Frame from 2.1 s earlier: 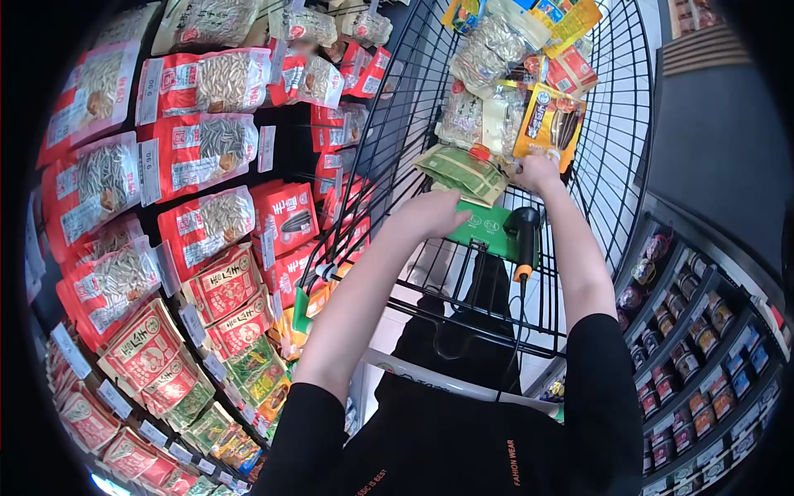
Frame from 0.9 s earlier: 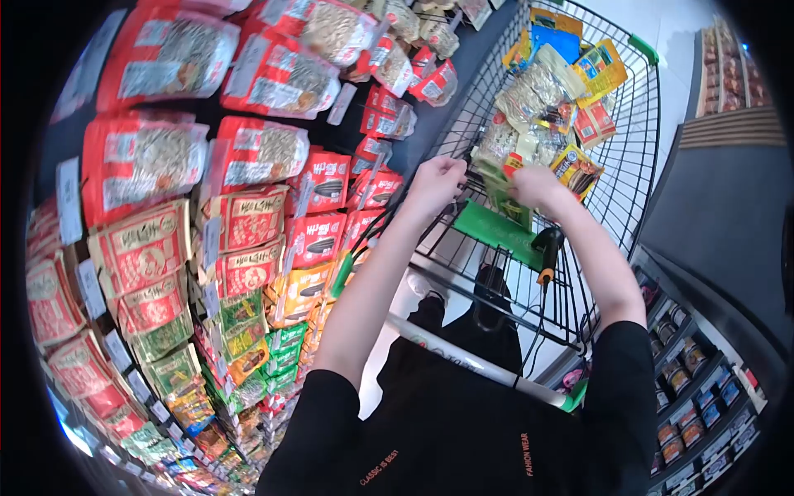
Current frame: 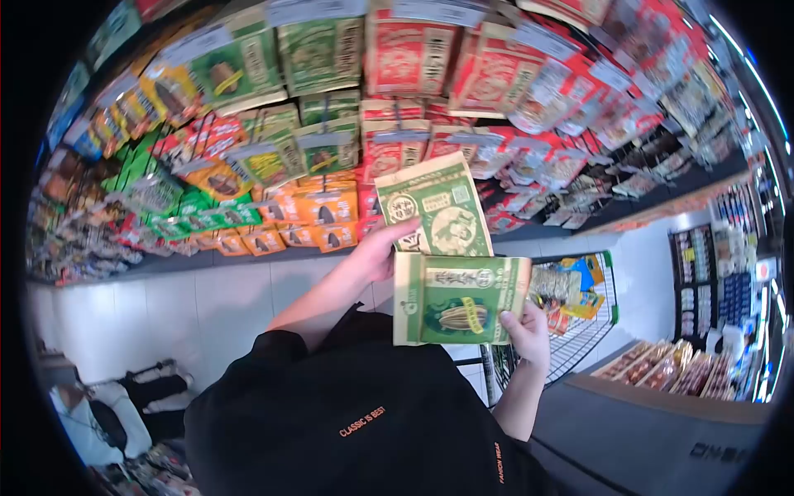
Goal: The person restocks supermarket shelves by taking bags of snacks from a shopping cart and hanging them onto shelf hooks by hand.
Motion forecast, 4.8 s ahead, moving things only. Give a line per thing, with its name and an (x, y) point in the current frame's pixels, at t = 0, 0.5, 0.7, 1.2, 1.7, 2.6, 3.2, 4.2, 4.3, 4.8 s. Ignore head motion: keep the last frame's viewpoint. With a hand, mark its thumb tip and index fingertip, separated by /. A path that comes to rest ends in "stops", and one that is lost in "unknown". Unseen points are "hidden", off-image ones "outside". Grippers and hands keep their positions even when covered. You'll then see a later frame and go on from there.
green bag with sunflower seed picture: (459, 300) (361, 240) (304, 239) (280, 250) (285, 237) (381, 183) (341, 202) (249, 209) (258, 202) (285, 223)
green bag with cartoon illustration: (433, 211) (287, 263) (214, 233) (161, 262) hidden hidden (290, 217) (444, 140) (454, 143) (452, 148)
left hand: (416, 221)/(429, 214) (292, 245)/(320, 233) (248, 255)/(272, 229) (194, 292)/(230, 241) (259, 265)/(264, 244) (333, 194)/(338, 184) (306, 203)/(318, 192) (241, 173)/(246, 170) (250, 172)/(257, 168) (294, 190)/(307, 179)
right hand: (504, 313)/(500, 302) (419, 261)/(415, 251) (358, 256)/(356, 243) (334, 230)/(327, 230) (339, 169)/(324, 192) (418, 170)/(408, 174) (426, 194)/(412, 193) (496, 149)/(487, 138) (504, 148)/(495, 135) (505, 155)/(496, 141)

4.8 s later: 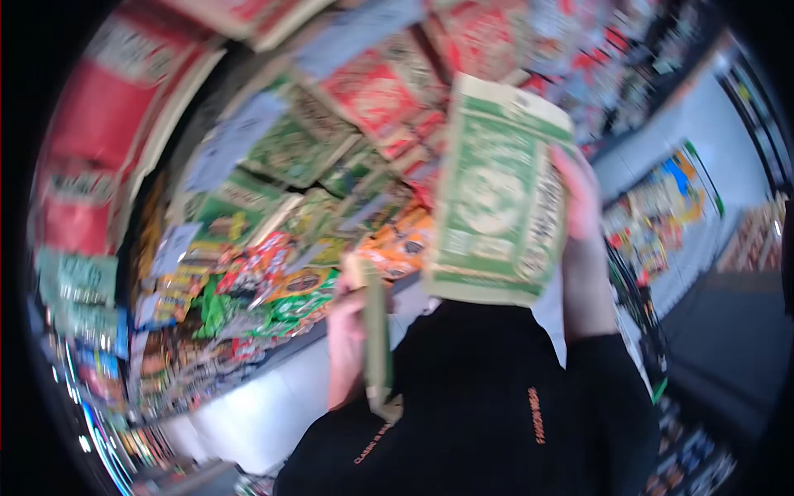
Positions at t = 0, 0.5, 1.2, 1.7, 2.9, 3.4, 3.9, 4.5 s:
green bag with sunflower seed picture: (375, 335) (360, 341) (268, 301) (235, 266) (235, 232) (235, 223) stops
green bag with cartoon illustration: (499, 192) (475, 272) (424, 234) (400, 259) (365, 195) (346, 169) (319, 164) (304, 155)
left hand: (366, 291)/(371, 269) (322, 333)/(345, 298) (259, 336)/(211, 301) (229, 310)/(184, 277) (241, 272)/(195, 263) (309, 273)/(260, 237) (307, 255)/(264, 219) (306, 287)/(289, 252)
right hand: (559, 146)/(538, 128) (500, 276)/(478, 219) (444, 263)/(440, 221) (405, 302)/(417, 248) (366, 215)/(387, 160) (346, 185)/(362, 132) (344, 163)/(343, 130) (373, 210)/(375, 182)

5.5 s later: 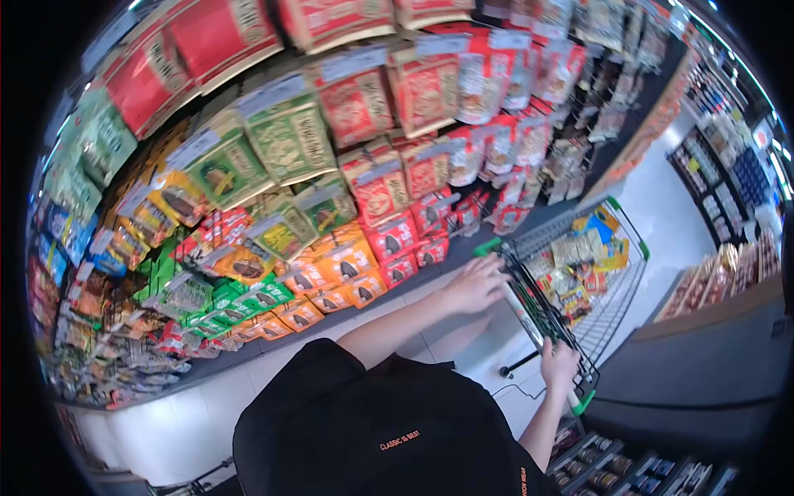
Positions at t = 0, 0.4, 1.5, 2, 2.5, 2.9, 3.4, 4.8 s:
wire shopping cart with green trim: (571, 288) (595, 300) (545, 331) stops
clear and cream bag of pale seeds: hidden (541, 273) (541, 273) (541, 273) (541, 273) (542, 275) (548, 278) (634, 236)
clear and cream bag of pale seeds: hidden (566, 290) (566, 290) (566, 290) (566, 290) (570, 290) (575, 302) (708, 275)
yellow sunflower seed bag: hidden (608, 315) (570, 303) (553, 318) (556, 312) (556, 312) hidden hidden
clear snack packet with red ends: hidden (582, 314) (554, 310) (548, 314) (555, 310) (555, 310) (555, 310) hidden
left hand: (502, 294)/(504, 282) (525, 296)/(508, 291) (540, 306)/(537, 298) (529, 311)/(533, 309) (533, 285)/(527, 286) (530, 281)/(529, 291) (534, 277)/(530, 288) (605, 247)/(598, 230)
right hand: (549, 342)/(557, 345) (552, 363)/(554, 369) (572, 312)/(584, 299) (565, 322)/(566, 321) (568, 298)/(570, 301) (567, 298)/(568, 295) (552, 300)/(555, 300) (725, 315)/(724, 301)

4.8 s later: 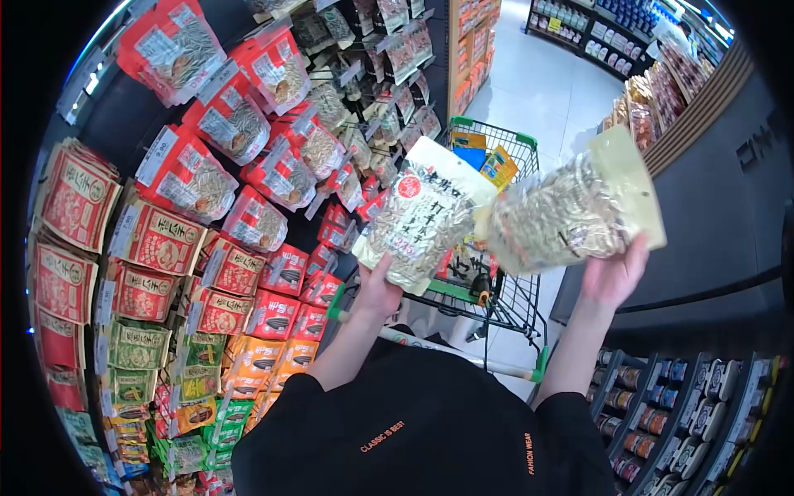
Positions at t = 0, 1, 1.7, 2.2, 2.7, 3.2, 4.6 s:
clear and cream bag of pale seeds: (422, 215) hidden (421, 265) (444, 170) (448, 116) (450, 107) (385, 77)
clear and cream bag of pale seeds: (571, 207) (406, 310) (465, 245) (477, 91) (497, 55) (528, 47) (415, 28)
left hand: (390, 256)/(379, 234) (414, 287)/(424, 269) (419, 242)/(409, 230) (413, 156)/(406, 154) (424, 116)/(431, 111) (437, 95)/(445, 96) (382, 68)/(375, 68)
right hand: (645, 237)/(636, 210) (454, 340)/(466, 247) (495, 270)/(496, 260) (503, 142)/(513, 133) (509, 105)/(526, 102) (536, 89)/(546, 86) (444, 51)/(445, 50)

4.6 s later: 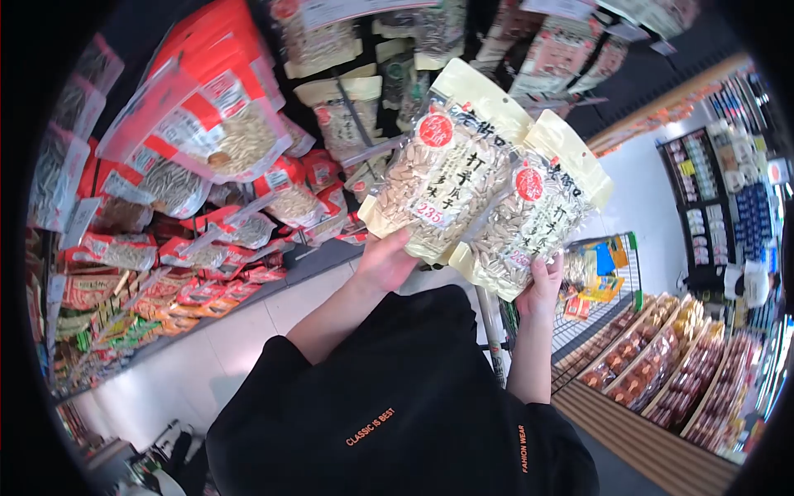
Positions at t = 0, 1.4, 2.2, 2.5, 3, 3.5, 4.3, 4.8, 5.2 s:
clear and cream bag of pale seeds: (444, 164) (376, 160) (415, 151) (454, 157) (478, 190) (485, 189) (349, 99) (355, 99) (351, 78)
clear and cream bag of pale seeds: (533, 208) hidden (504, 157) (520, 172) (585, 220) (564, 216) (524, 158) (501, 163) (494, 149)
left hand: (405, 233)/(412, 192) (338, 245)/(359, 198) (384, 233)/(394, 188) (415, 242)/(423, 199) (447, 278)/(452, 235) (482, 267)/(475, 218) (371, 177)/(344, 136) (359, 186)/(345, 143) (359, 162)/(351, 123)

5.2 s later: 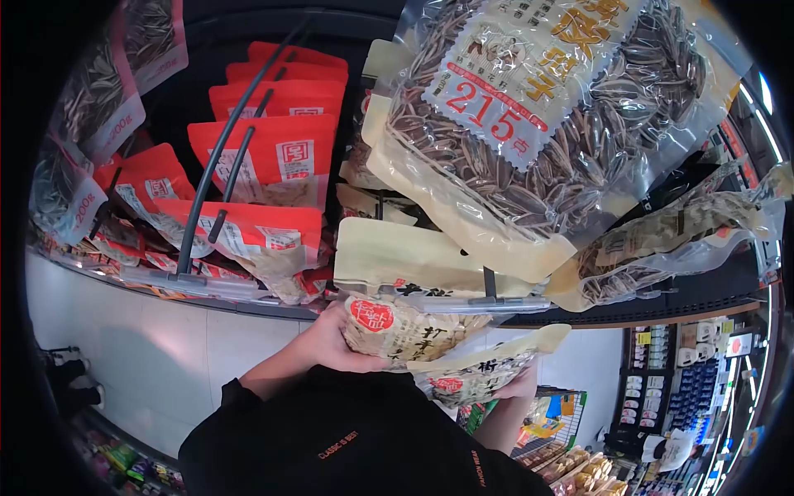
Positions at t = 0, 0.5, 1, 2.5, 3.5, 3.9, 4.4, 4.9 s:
clear and cream bag of pale seeds: (416, 298) (411, 293) (403, 251) (427, 194) (407, 214) stops
clear and cream bag of pale seeds: (486, 370) (484, 365) (470, 339) (462, 324) (461, 327) (453, 331) (450, 329) (444, 291)
left hand: (383, 362)/(390, 318) (381, 355)/(382, 310) (377, 309)/(380, 270) (399, 240)/(385, 193) (426, 367)/(422, 309) (422, 370)/(411, 302) (423, 368)/(415, 299) (413, 333)/(372, 245)
right hand: (494, 397)/(501, 351) (496, 389)/(507, 326) (488, 370)/(482, 335) (468, 372)/(475, 329) (466, 378)/(473, 332) (460, 384)/(469, 333) (460, 383)/(468, 336) (447, 353)/(457, 316)

